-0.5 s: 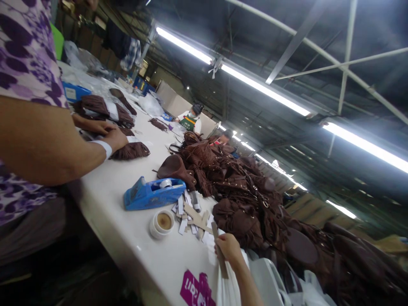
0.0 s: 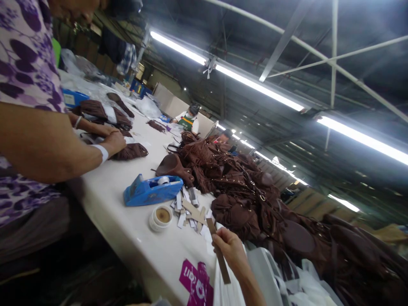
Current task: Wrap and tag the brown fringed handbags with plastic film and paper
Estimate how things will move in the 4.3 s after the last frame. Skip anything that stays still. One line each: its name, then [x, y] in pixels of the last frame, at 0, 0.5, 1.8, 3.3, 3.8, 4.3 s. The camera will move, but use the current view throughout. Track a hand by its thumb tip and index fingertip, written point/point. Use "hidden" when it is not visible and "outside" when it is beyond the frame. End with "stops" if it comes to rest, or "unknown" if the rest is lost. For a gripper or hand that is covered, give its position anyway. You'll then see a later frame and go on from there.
brown paper strip: [218, 251] [202, 278] outside [203, 215] [202, 228] [202, 228]
white and tan paper strip: hidden hidden hidden hidden [200, 213] [215, 238]
right hand: [210, 234]/[215, 241] [191, 264]/[198, 273] outside [200, 213]/[206, 216] [200, 211]/[200, 219] [212, 214]/[213, 222]

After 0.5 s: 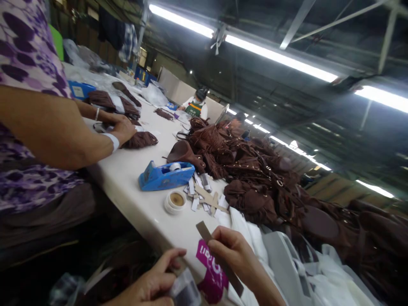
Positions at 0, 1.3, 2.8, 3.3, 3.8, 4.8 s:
brown fringed handbag: [131, 276] [111, 303] hidden hidden hidden outside
clear plastic film wrap: [185, 289] outside hidden hidden hidden outside
brown paper strip: [219, 258] [198, 285] [217, 200] [216, 212] stops
white and tan paper strip: hidden hidden hidden [214, 198] [230, 222] outside
right hand: [208, 245]/[215, 253] [205, 303]/outside [215, 198]/[220, 201] [213, 196]/[214, 203] [227, 199]/[228, 207] outside

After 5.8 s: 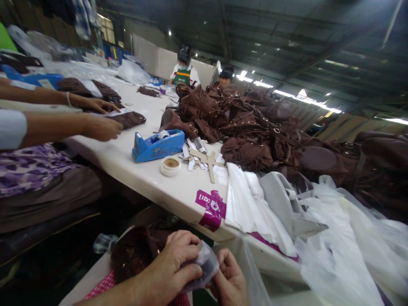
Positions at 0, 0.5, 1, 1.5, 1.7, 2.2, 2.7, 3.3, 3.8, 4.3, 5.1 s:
brown fringed handbag: [139, 253] [139, 254] [139, 254] [141, 255] [141, 255] [142, 254] [138, 261] [146, 268] [146, 265] [141, 249] [154, 262]
clear plastic film wrap: [203, 265] [197, 258] [193, 262] [196, 266] [197, 261] [193, 260] [188, 276] [189, 264] [188, 264] [199, 260] [202, 251]
white and tan paper strip: [212, 268] [201, 256] [204, 269] [202, 248] [203, 259] [200, 244] [198, 262] [203, 250] [200, 250] [205, 250] [206, 242]
left hand: [199, 276]/[204, 279] [196, 264]/[192, 268] [194, 266]/[188, 266] [196, 272]/[192, 269] [195, 265]/[188, 264] [193, 265]/[188, 262] [192, 274]/[185, 274] [191, 273]/[199, 257] [195, 263]/[201, 258] [199, 257]/[199, 264] [206, 244]/[210, 245]
right hand: [210, 261]/[220, 269] [204, 259]/[209, 256] [204, 267]/[207, 270] [205, 254]/[217, 263] [207, 254]/[213, 261] [211, 269]/[211, 278] [202, 262]/[201, 265] [204, 249]/[205, 252] [199, 243]/[201, 247] [204, 242]/[207, 245] [209, 226]/[206, 232]

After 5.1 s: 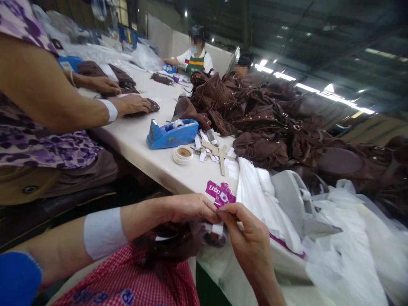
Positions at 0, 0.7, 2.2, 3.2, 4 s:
brown fringed handbag: [169, 238] [161, 221] [160, 240] [159, 226] [163, 232]
clear plastic film wrap: [214, 235] [214, 231] [204, 249] [213, 236] [207, 237]
white and tan paper strip: [218, 227] [218, 221] [212, 241] [215, 235] [212, 235]
left hand: [218, 228]/[222, 230] [223, 226]/[216, 234] [207, 241]/[207, 242] [210, 231]/[209, 238] [210, 230]/[210, 235]
right hand: [222, 214]/[218, 218] [219, 219]/[217, 217] [218, 245]/[208, 249] [216, 242]/[214, 242] [210, 240]/[208, 230]

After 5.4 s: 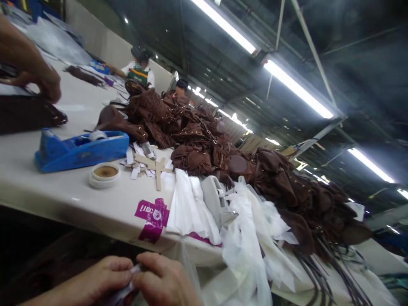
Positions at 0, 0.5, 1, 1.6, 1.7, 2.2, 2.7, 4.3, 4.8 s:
clear plastic film wrap: [126, 287] hidden hidden [124, 267] [126, 268] [129, 263] [129, 275] [135, 305] outside
white and tan paper strip: [135, 272] hidden hidden [131, 257] [134, 257] [134, 257] [134, 268] [139, 299] outside
right hand: [143, 282]/[139, 274] [228, 198]/[230, 206] [238, 215]/[243, 224] [168, 262]/[171, 278] [141, 269]/[145, 286] [132, 263]/[140, 285] [135, 277]/[144, 272] outside unknown

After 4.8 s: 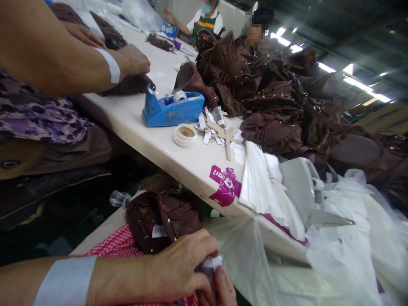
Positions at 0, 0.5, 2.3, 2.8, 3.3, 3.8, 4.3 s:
brown fringed handbag: [164, 221] [165, 218] [156, 235] [154, 232] [150, 221] [146, 229] [148, 222]
clear plastic film wrap: [209, 268] [201, 268] hidden hidden hidden hidden hidden
left hand: [204, 284]/[210, 265] [198, 252]/[210, 257] [155, 204]/[160, 210] unknown

